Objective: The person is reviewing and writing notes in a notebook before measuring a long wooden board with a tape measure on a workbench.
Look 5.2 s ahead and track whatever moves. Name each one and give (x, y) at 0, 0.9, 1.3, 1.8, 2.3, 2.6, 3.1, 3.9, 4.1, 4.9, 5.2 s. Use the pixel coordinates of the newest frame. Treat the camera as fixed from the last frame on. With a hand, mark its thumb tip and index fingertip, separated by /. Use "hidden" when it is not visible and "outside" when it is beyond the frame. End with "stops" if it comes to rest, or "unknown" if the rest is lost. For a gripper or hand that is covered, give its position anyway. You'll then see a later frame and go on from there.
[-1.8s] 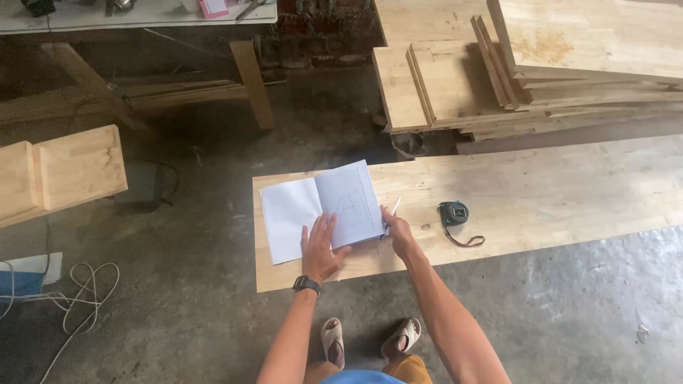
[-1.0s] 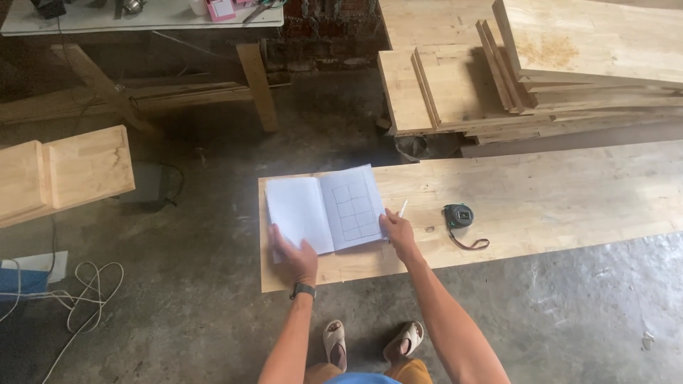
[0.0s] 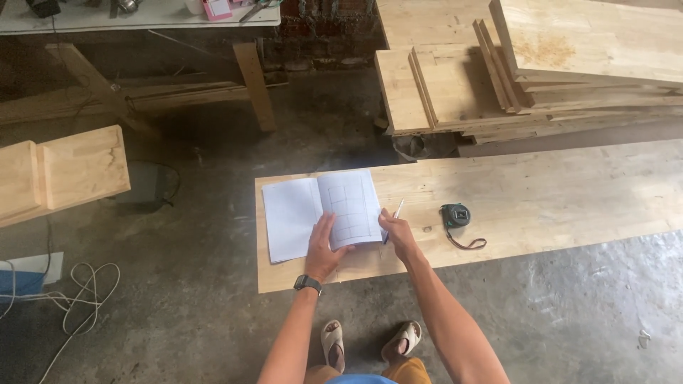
open white notebook: (321, 213) (323, 213) (321, 217) (319, 212) (329, 209) (337, 183) (337, 187) (350, 191) stops
blue and white pen: (396, 217) (394, 216) (391, 212) (398, 212) (394, 227) (406, 217) (392, 202) (373, 205) (363, 216) (352, 220) (349, 221)
left hand: (356, 246)/(334, 213) (357, 247)/(329, 212) (368, 253)/(331, 209) (288, 245)/(280, 218) (347, 252)/(336, 218) (320, 228)/(340, 203) (344, 213)/(334, 194) (346, 218)/(328, 191) (347, 218)/(328, 191) (341, 222)/(328, 191) (339, 222)/(328, 190)
right hand: (377, 215)/(381, 212) (369, 214)/(370, 219) (369, 216)/(380, 212) (372, 227)/(377, 230) (376, 237)/(388, 233) (387, 217)/(390, 219) (372, 204)/(385, 195) (358, 202)/(361, 198) (346, 211)/(350, 211) (342, 214)/(342, 215) (339, 217)/(339, 217)

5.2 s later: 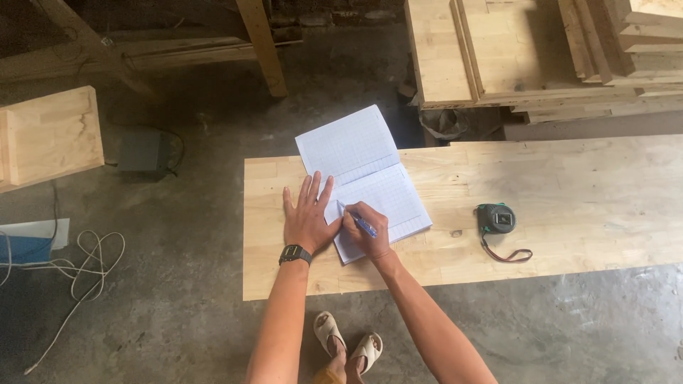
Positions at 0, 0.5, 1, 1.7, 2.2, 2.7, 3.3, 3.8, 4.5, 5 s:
blue and white pen: (357, 219) (368, 215) (384, 210) (395, 206) (400, 203) (421, 193) (419, 192) (416, 194) (441, 225) (365, 212)
left hand: (344, 219)/(333, 179) (351, 218)/(331, 179) (352, 218)/(331, 180) (351, 218)/(331, 180) (351, 218)/(331, 180) (351, 218)/(332, 180) (352, 218)/(332, 179) (351, 218)/(332, 179) (352, 217)/(332, 179) (327, 210)/(332, 180)
right hand: (345, 213)/(344, 213) (362, 204)/(360, 206) (377, 201)/(375, 199) (388, 196)/(389, 193) (393, 193)/(393, 192) (402, 185)/(403, 183) (402, 184)/(402, 183) (401, 186)/(402, 185) (424, 219)/(424, 220) (349, 206)/(350, 207)

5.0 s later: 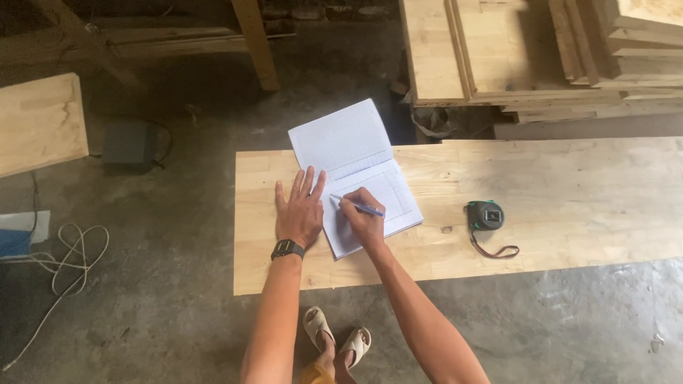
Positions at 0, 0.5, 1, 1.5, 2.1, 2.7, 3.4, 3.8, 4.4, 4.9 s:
blue and white pen: (357, 206) (359, 209) (378, 230) (397, 229) (406, 217) (398, 216) stops
left hand: (319, 203)/(326, 173) (319, 204)/(326, 173) (319, 205)/(326, 174) (319, 205)/(325, 174) (324, 205)/(326, 174) (325, 205)/(326, 173) (329, 202)/(327, 174) (331, 204)/(325, 174) stops
right hand: (342, 200)/(343, 201) (345, 205)/(346, 206) (362, 228)/(363, 232) (374, 223)/(373, 228) (394, 216)/(398, 198) (398, 219)/(393, 201) (396, 221)/(392, 201) stops

